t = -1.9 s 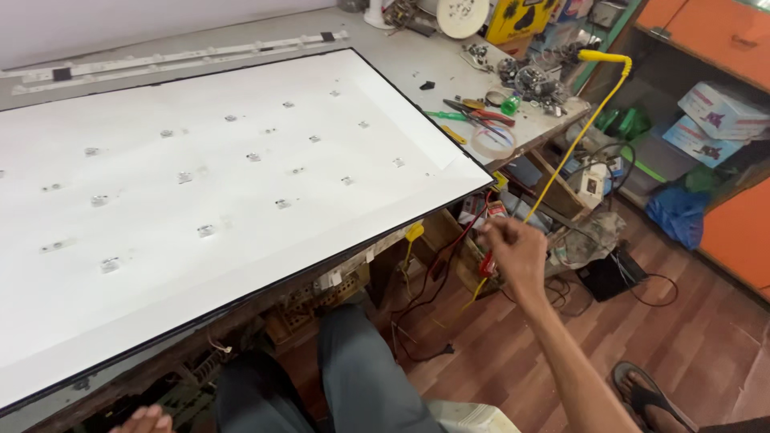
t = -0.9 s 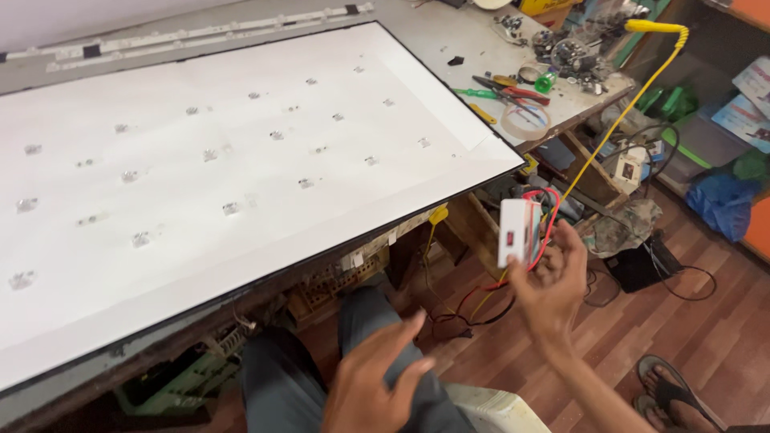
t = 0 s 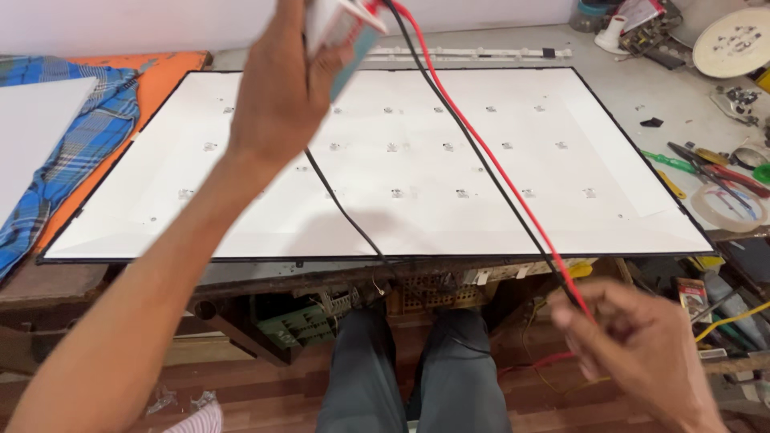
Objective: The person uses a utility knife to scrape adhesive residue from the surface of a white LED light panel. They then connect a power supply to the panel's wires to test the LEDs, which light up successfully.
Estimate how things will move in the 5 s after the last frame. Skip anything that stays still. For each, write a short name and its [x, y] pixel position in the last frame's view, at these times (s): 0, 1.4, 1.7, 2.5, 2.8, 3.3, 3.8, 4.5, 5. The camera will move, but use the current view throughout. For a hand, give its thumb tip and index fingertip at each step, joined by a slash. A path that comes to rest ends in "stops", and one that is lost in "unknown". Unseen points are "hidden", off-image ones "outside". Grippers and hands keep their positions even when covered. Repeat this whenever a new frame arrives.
white LED tester box with red and blue label: [345, 34] hidden [393, 178] stops
grey test probe with red lead: hidden hidden [471, 372] [357, 372] [375, 362] [412, 392] [451, 373] [426, 349] [423, 340]
grey test probe with black lead: hidden hidden hidden [364, 369] [384, 370] [426, 401] [465, 407] [440, 377] [440, 372]
left hand: [344, 47]/[319, 4] [402, 199]/[416, 181] [447, 394]/[434, 376] [365, 393]/[370, 355] [378, 393]/[391, 367] [408, 392]/[384, 385] [406, 304]/[390, 297] [382, 294]/[376, 285] [382, 291]/[376, 289]

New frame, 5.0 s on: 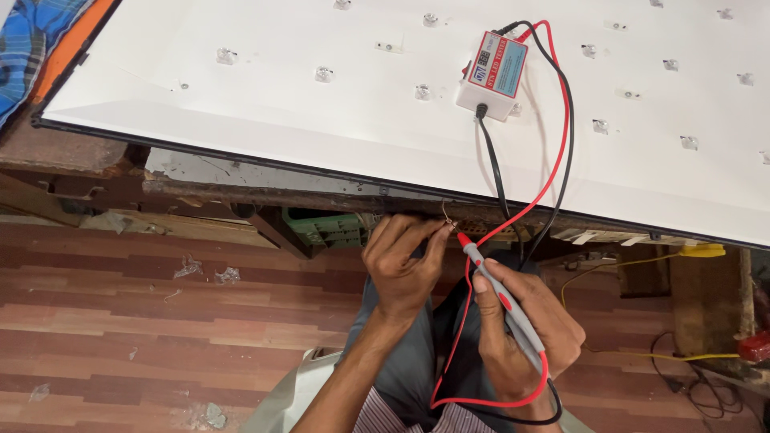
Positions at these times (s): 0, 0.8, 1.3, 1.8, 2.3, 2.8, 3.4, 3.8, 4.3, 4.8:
grey test probe with red lead: [504, 298] [504, 283] [501, 279] [499, 279] [504, 260] [495, 256] [485, 254] [479, 255] [476, 249] [484, 241]
grey test probe with black lead: [522, 340] [522, 321] [520, 319] [515, 318] [514, 303] [509, 300] [490, 287] [477, 274] [460, 258] [466, 252]
left hand: [448, 225]/[442, 221] [432, 231]/[458, 200] [449, 214]/[447, 204] [453, 215]/[450, 201] [451, 210]/[447, 203] [444, 238]/[454, 221] [475, 312]/[474, 311] [511, 314]/[490, 309] [519, 304]/[488, 296] [474, 280]/[461, 272]
right hand: [479, 272]/[493, 260] [482, 258]/[494, 247] [479, 255]/[492, 246] [480, 255]/[491, 245] [480, 239]/[492, 234] [476, 241]/[484, 229] [465, 258]/[475, 227] [458, 247]/[466, 224] [463, 279]/[464, 216] [480, 249]/[476, 210]

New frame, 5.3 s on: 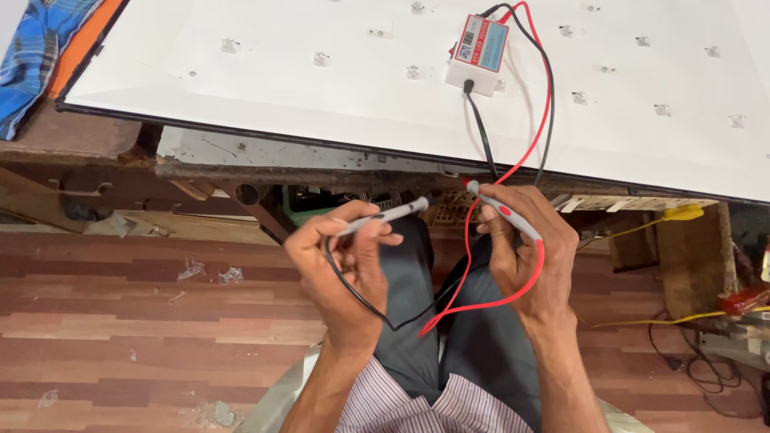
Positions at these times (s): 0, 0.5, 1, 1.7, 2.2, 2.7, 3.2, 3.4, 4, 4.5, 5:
grey test probe with red lead: [505, 210] [519, 198] [516, 206] [514, 205] stops
grey test probe with black lead: [383, 215] [421, 205] [429, 206] [435, 201] [438, 196] [439, 191] [423, 200] [431, 200] [431, 193] stops
left hand: [371, 229]/[346, 222] [426, 218]/[409, 206] [435, 224]/[412, 213] [442, 218]/[421, 207] [443, 214]/[423, 203] [446, 205]/[430, 194] [436, 197]/[412, 185] [436, 205]/[411, 196] [435, 204]/[415, 193] stops
right hand: [486, 203]/[484, 187] [496, 191]/[494, 183] [492, 196]/[491, 186] stops

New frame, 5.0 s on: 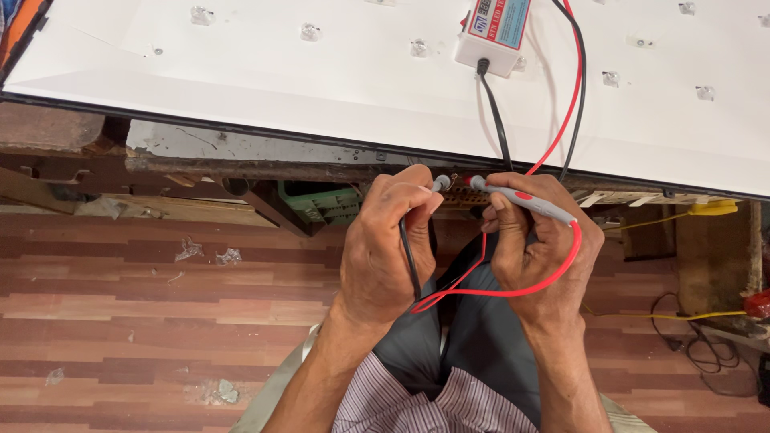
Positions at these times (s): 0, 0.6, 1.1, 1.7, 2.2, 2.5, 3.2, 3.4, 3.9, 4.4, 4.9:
grey test probe with red lead: [523, 198] [519, 186] [517, 170] [497, 178] [473, 174] [471, 185] [462, 196] [466, 196] [483, 180] [486, 176] [493, 176]
grey test probe with black lead: [436, 186] [480, 185] [482, 187] [451, 200] [423, 194] [421, 202] [412, 213] [415, 213] [433, 200] [436, 193] [441, 193]
black two-pin power plug with cord: hidden hidden hidden hidden hidden hidden hidden hidden [580, 299] [499, 354] [475, 325]
left hand: [440, 197]/[419, 187] [483, 190]/[492, 166] [480, 189]/[487, 159] [499, 189]/[506, 154] [479, 180]/[485, 152] [471, 193]/[484, 159] [474, 209]/[481, 166] [474, 207]/[483, 167] [488, 186]/[493, 163] [497, 188]/[494, 168] [502, 192]/[500, 168]
right hand: [498, 187]/[492, 181] [498, 183]/[494, 176] [494, 179]/[498, 167] [495, 191]/[497, 187] [587, 280]/[571, 275] [529, 300]/[518, 297] [511, 306]/[500, 298] [549, 313]/[537, 301] [556, 368]/[561, 382] [477, 385]/[469, 383] [453, 345]/[447, 329]

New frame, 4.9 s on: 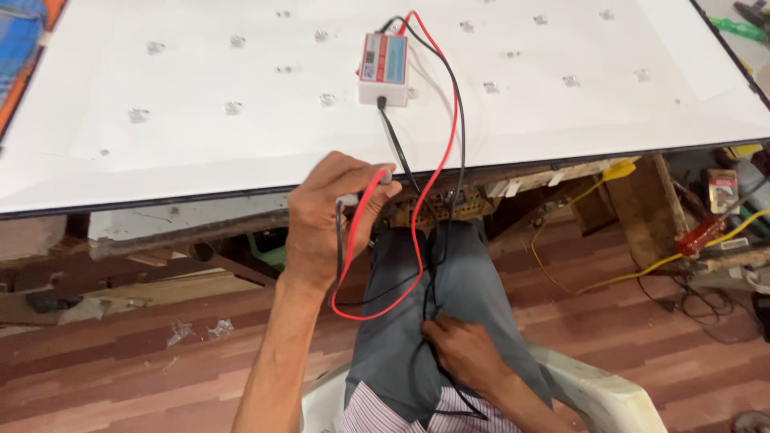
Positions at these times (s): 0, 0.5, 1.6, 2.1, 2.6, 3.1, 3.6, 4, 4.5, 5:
grey test probe with red lead: [385, 176] [378, 181] [372, 173] [372, 179] [372, 185] [376, 192] [384, 192] [389, 195] stops
grey test probe with black lead: [346, 200] [339, 204] [335, 195] [334, 204] [334, 209] [339, 216] [348, 219] [354, 218] [354, 216] [347, 217]
black two-pin power plug with cord: [431, 312] [542, 224] [524, 198] stops
left hand: [396, 186]/[389, 168] [392, 190]/[382, 172] [383, 184]/[377, 165] [381, 192]/[377, 170] [380, 197]/[376, 173] [384, 203]/[379, 178] [386, 205]/[386, 176] [387, 210]/[390, 180] [393, 205]/[392, 178] [384, 201]/[381, 178]
right hand: [437, 342]/[427, 328] [546, 244]/[549, 230] [564, 201]/[570, 203] [511, 199]/[519, 195] [508, 215]/[520, 223] [420, 258]/[428, 246] [386, 199]/[387, 169] [396, 190]/[395, 166] [403, 199]/[395, 174] [392, 202]/[384, 174]

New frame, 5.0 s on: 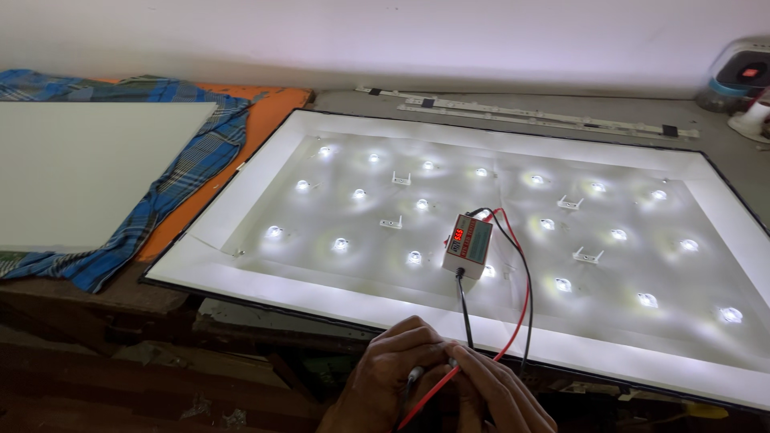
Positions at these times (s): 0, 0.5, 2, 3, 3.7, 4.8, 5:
grey test probe with red lead: [456, 364] [456, 366] [463, 364] [456, 360] [459, 354] [451, 381] [453, 383]
grey test probe with black lead: [415, 374] [415, 374] [420, 373] [417, 370] [420, 356] [409, 371] [409, 374]
left hand: [453, 370]/[456, 347] [453, 373]/[454, 352] [453, 373]/[451, 356] [455, 369]/[453, 349] [450, 361]/[452, 336] [441, 383]/[447, 359] [439, 388]/[447, 359]
right hand: [459, 370]/[459, 342] [459, 369]/[460, 345] [460, 364]/[466, 346] [459, 354]/[463, 338] [461, 353]/[463, 339] [457, 384]/[457, 369] [458, 386]/[460, 371]

